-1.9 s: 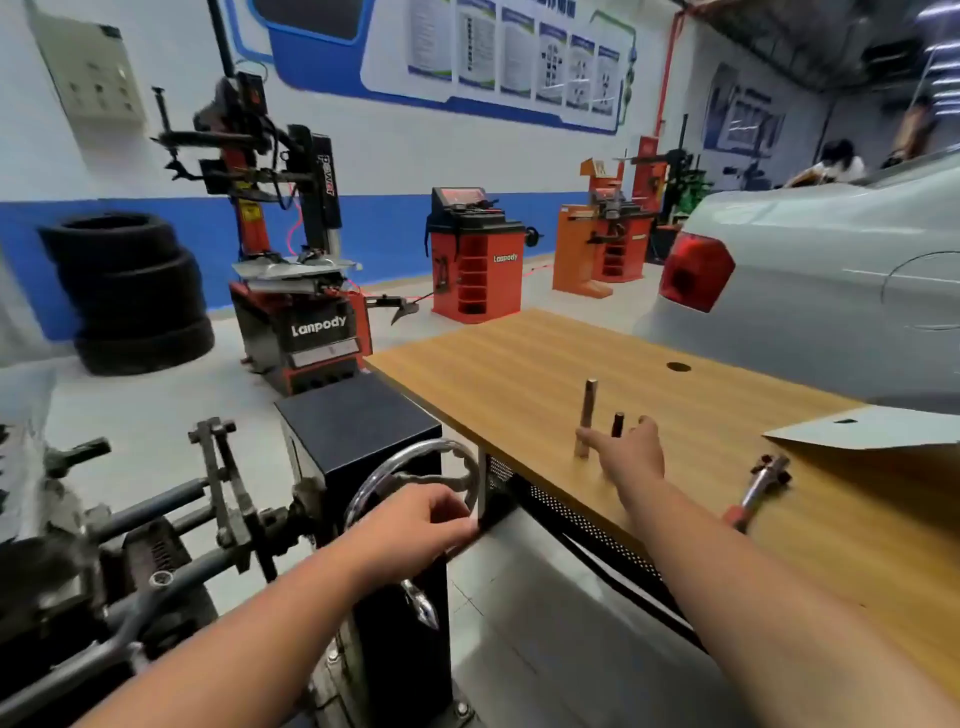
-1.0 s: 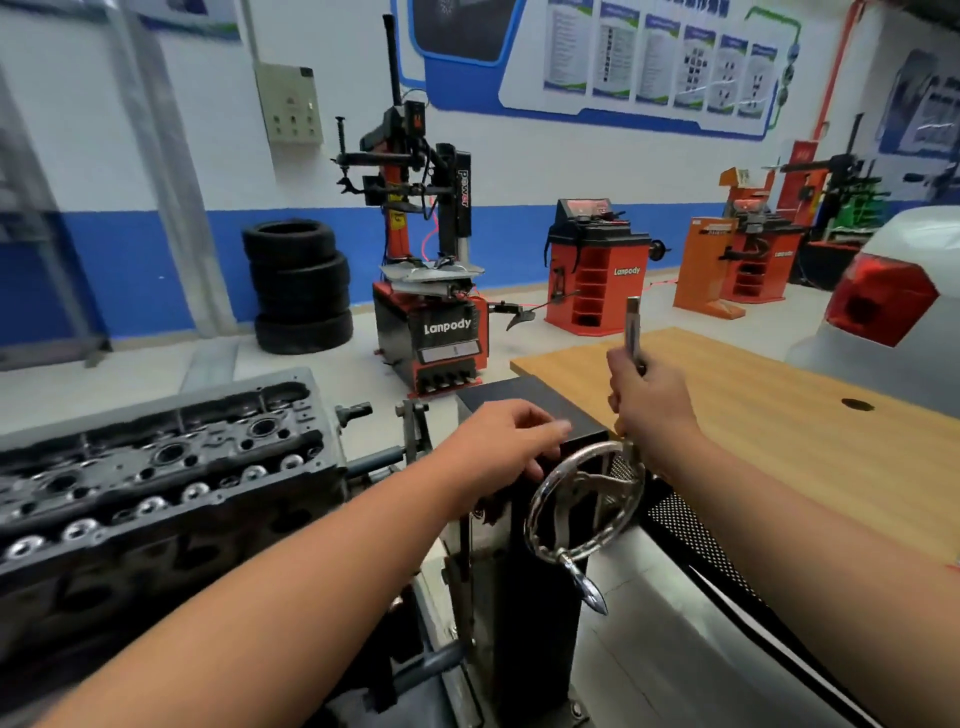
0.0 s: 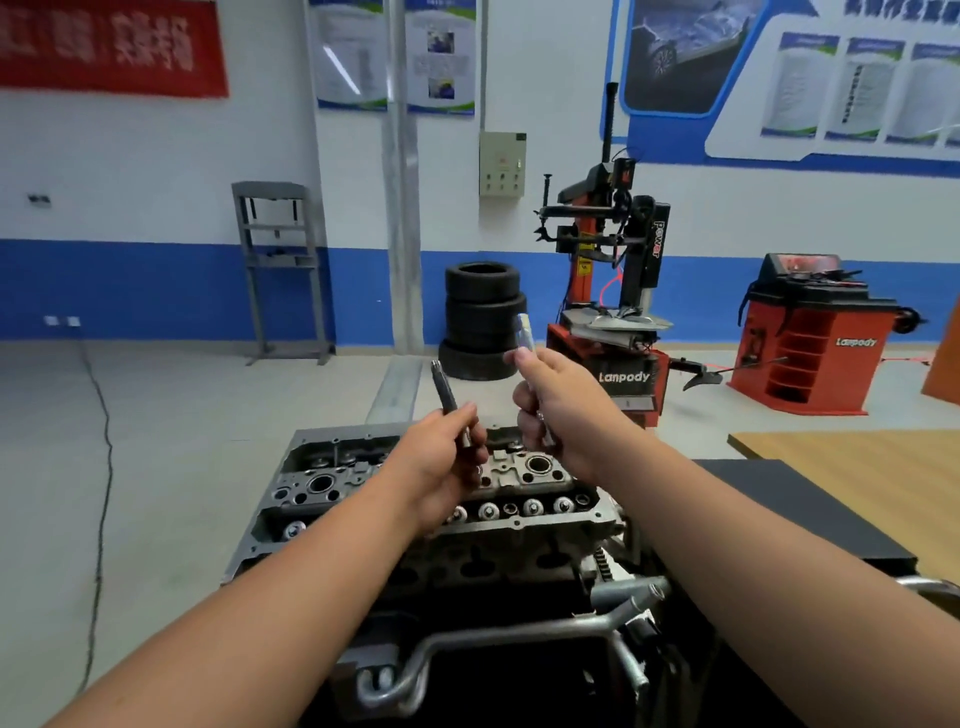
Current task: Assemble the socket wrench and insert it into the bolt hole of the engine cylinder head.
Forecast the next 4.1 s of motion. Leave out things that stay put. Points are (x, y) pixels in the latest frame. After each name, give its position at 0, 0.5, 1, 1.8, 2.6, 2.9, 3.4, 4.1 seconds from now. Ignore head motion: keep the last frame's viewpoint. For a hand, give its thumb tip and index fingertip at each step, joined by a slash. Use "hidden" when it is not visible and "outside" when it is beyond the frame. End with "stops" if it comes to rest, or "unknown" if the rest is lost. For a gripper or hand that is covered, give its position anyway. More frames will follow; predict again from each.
chrome socket extension bar: (533, 378) (580, 409) (547, 447) (516, 445) (608, 383) (631, 349) (599, 369) (593, 367)
black-tipped bit socket: (450, 402) (480, 384) (465, 396) (444, 417) (545, 415) (614, 438) (595, 446) (593, 438)
left hand: (471, 407)/(474, 423) (471, 350)/(504, 374) (451, 363)/(482, 383) (451, 392)/(470, 417) (513, 405)/(586, 413) (545, 409)/(555, 434) (598, 432)/(597, 413) (612, 424)/(610, 424)
right hand: (517, 353)/(501, 370) (563, 353)/(556, 398) (520, 428)/(502, 411) (494, 438)/(484, 439) (673, 307)/(633, 335) (636, 277)/(642, 310) (585, 317)/(595, 340) (572, 315)/(585, 342)

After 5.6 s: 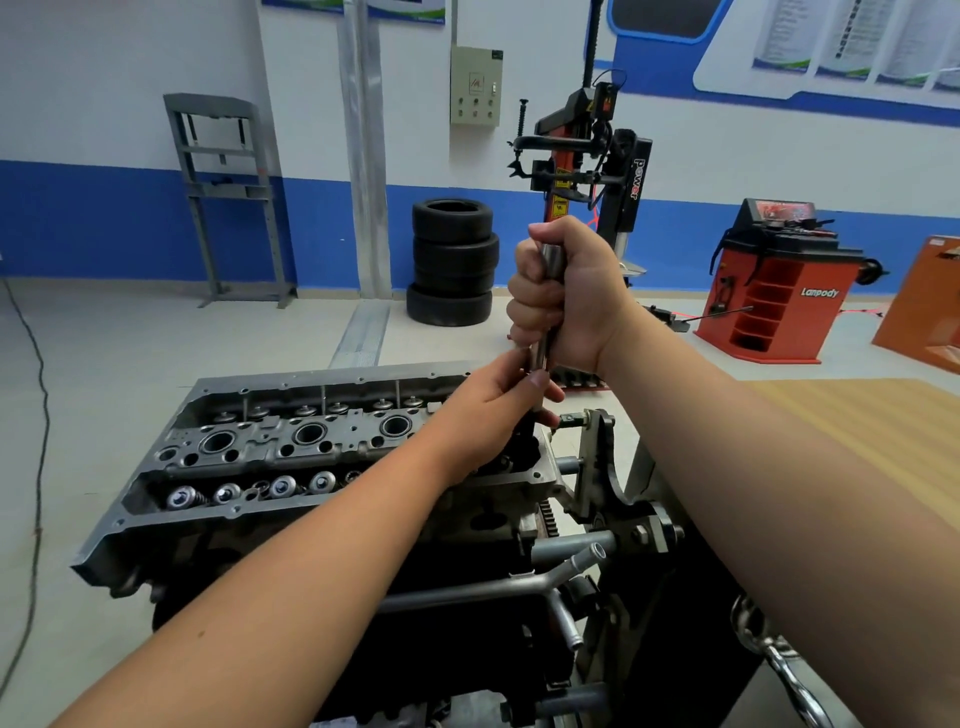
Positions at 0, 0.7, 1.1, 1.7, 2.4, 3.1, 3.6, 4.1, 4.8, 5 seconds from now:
chrome socket extension bar: (546, 308) (530, 317) (528, 319) (525, 324) (531, 317) (527, 319) (530, 314) (532, 306) (541, 311) (534, 315)
black-tipped bit socket: (533, 395) (526, 399) hidden hidden (526, 403) (524, 409) (525, 408) (524, 417) (529, 422) (526, 431)
right hand: (527, 240)/(544, 278) (517, 246)/(513, 282) (516, 239)/(522, 283) (498, 251)/(512, 286) (528, 232)/(506, 275) (527, 232)/(510, 273) (537, 226)/(513, 265) (518, 304)/(521, 305) (534, 358)/(523, 351) (514, 353)/(518, 337)

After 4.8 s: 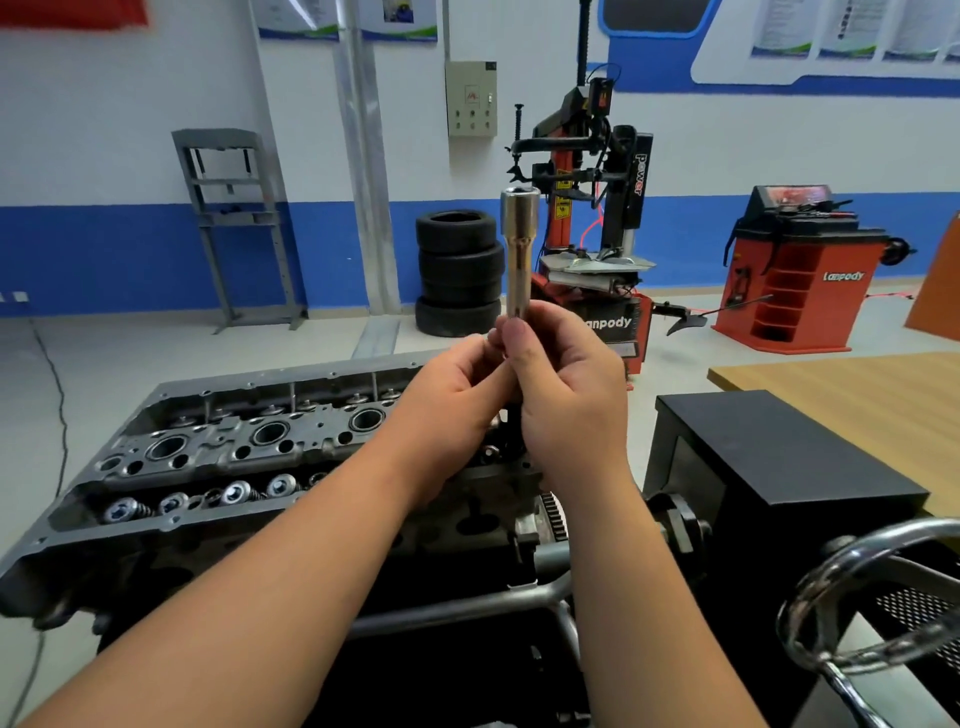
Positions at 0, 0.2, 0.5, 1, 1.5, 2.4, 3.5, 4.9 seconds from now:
left hand: (529, 348)/(539, 357) (538, 356)/(543, 339) (511, 343)/(548, 343) (523, 346)/(532, 350) (519, 341)/(543, 352) (510, 332)/(539, 347) (523, 339)/(544, 349) (516, 348)/(534, 349)
right hand: (513, 324)/(499, 318) (486, 317)/(489, 299) (507, 305)/(494, 302) (495, 305)/(508, 305) (501, 320)/(520, 311) (515, 300)/(508, 281) (494, 317)/(499, 295) (509, 310)/(503, 283)

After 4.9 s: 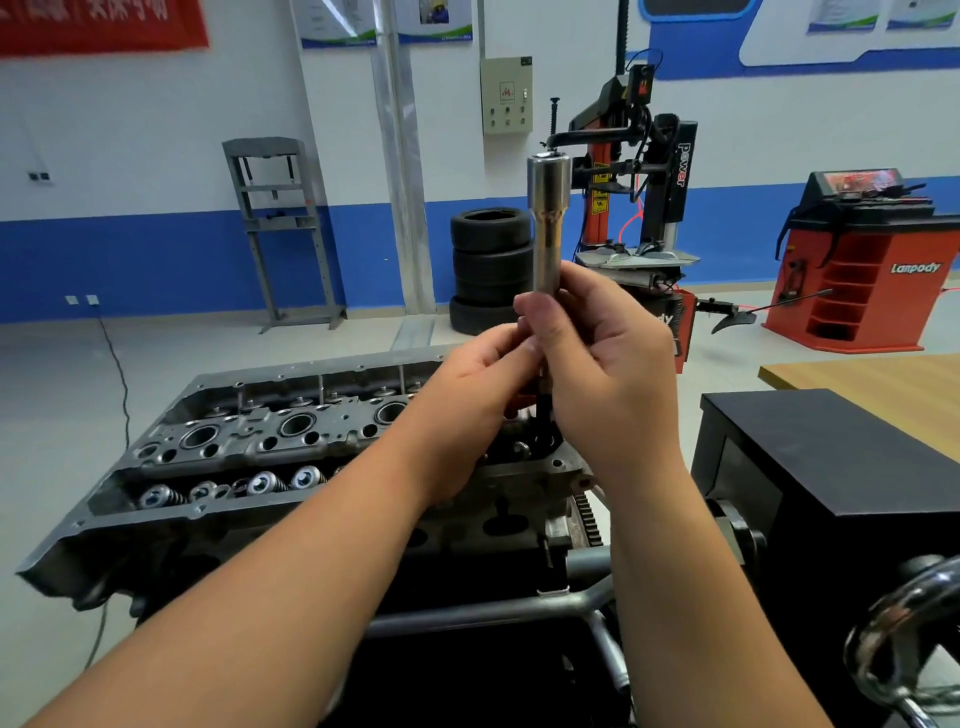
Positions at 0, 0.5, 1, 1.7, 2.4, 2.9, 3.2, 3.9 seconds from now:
left hand: (546, 338)/(566, 340) (551, 326)/(575, 332) (540, 323)/(567, 338) (538, 330)/(574, 335) (547, 325)/(578, 337) (551, 325)/(586, 337) (540, 322)/(579, 340) (532, 332)/(570, 344)
right hand: (538, 296)/(532, 267) (540, 295)/(536, 262) (541, 297)/(539, 267) (550, 293)/(556, 252) (535, 292)/(542, 256) (529, 288)/(538, 265) (544, 288)/(534, 279) (554, 296)/(550, 267)

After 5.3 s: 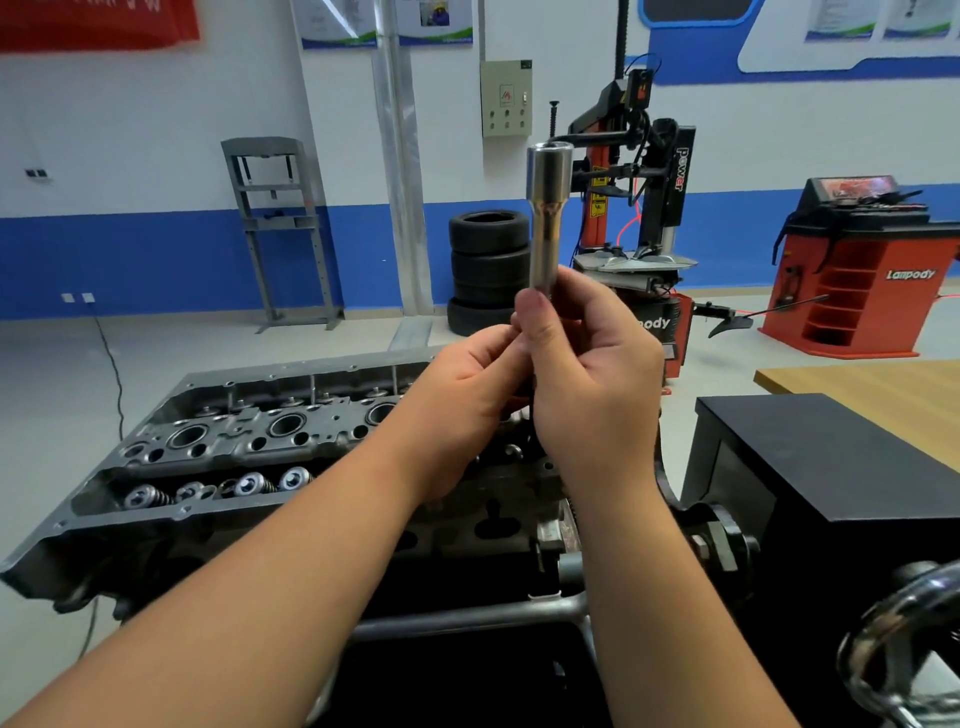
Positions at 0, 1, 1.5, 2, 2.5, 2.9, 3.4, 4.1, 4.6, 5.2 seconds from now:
left hand: (540, 326)/(571, 345) (534, 325)/(569, 340) (531, 332)/(559, 348) (544, 343)/(541, 348) (540, 328)/(573, 342) (544, 332)/(563, 332) (546, 338)/(561, 356) (547, 338)/(547, 339) (539, 328)/(560, 346) (538, 327)/(555, 344)
right hand: (530, 289)/(530, 267) (544, 286)/(533, 261) (545, 288)/(538, 260) (521, 305)/(520, 285) (525, 291)/(526, 258) (530, 287)/(520, 270) (532, 288)/(532, 268) (511, 295)/(522, 263) (528, 279)/(524, 260) (532, 272)/(522, 255)

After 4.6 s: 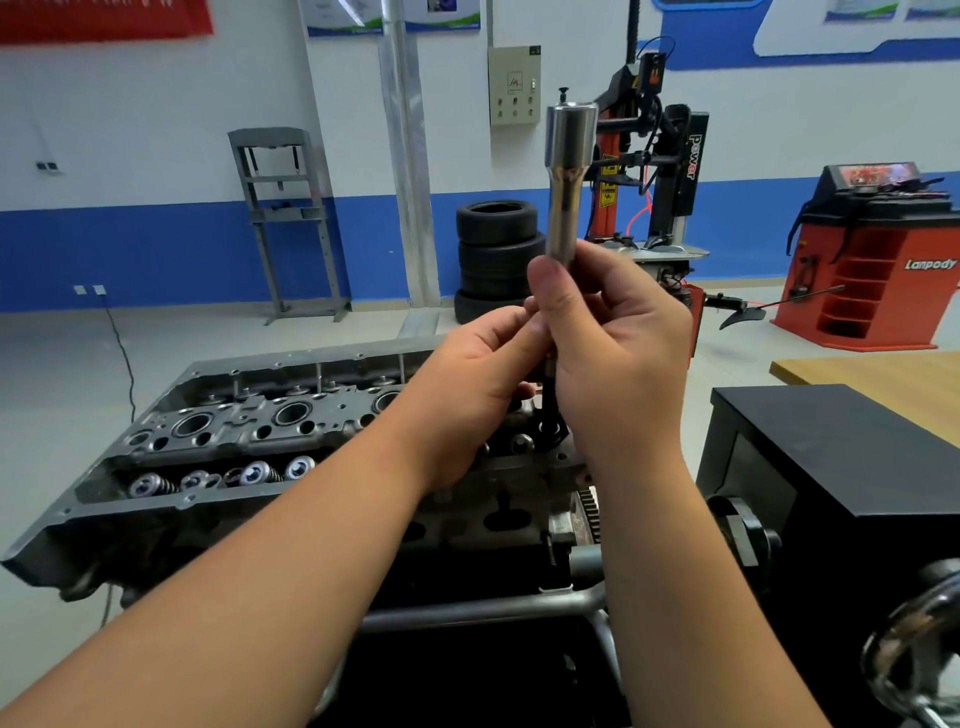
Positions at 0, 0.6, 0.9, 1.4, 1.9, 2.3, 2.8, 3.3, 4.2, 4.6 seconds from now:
left hand: (552, 312)/(574, 332) (552, 311)/(568, 330) (560, 313)/(557, 341) (559, 322)/(566, 320) (563, 319)/(561, 332) (558, 325)/(569, 324) (558, 314)/(573, 322) (555, 317)/(569, 330) (557, 317)/(566, 322) (556, 318)/(575, 328)

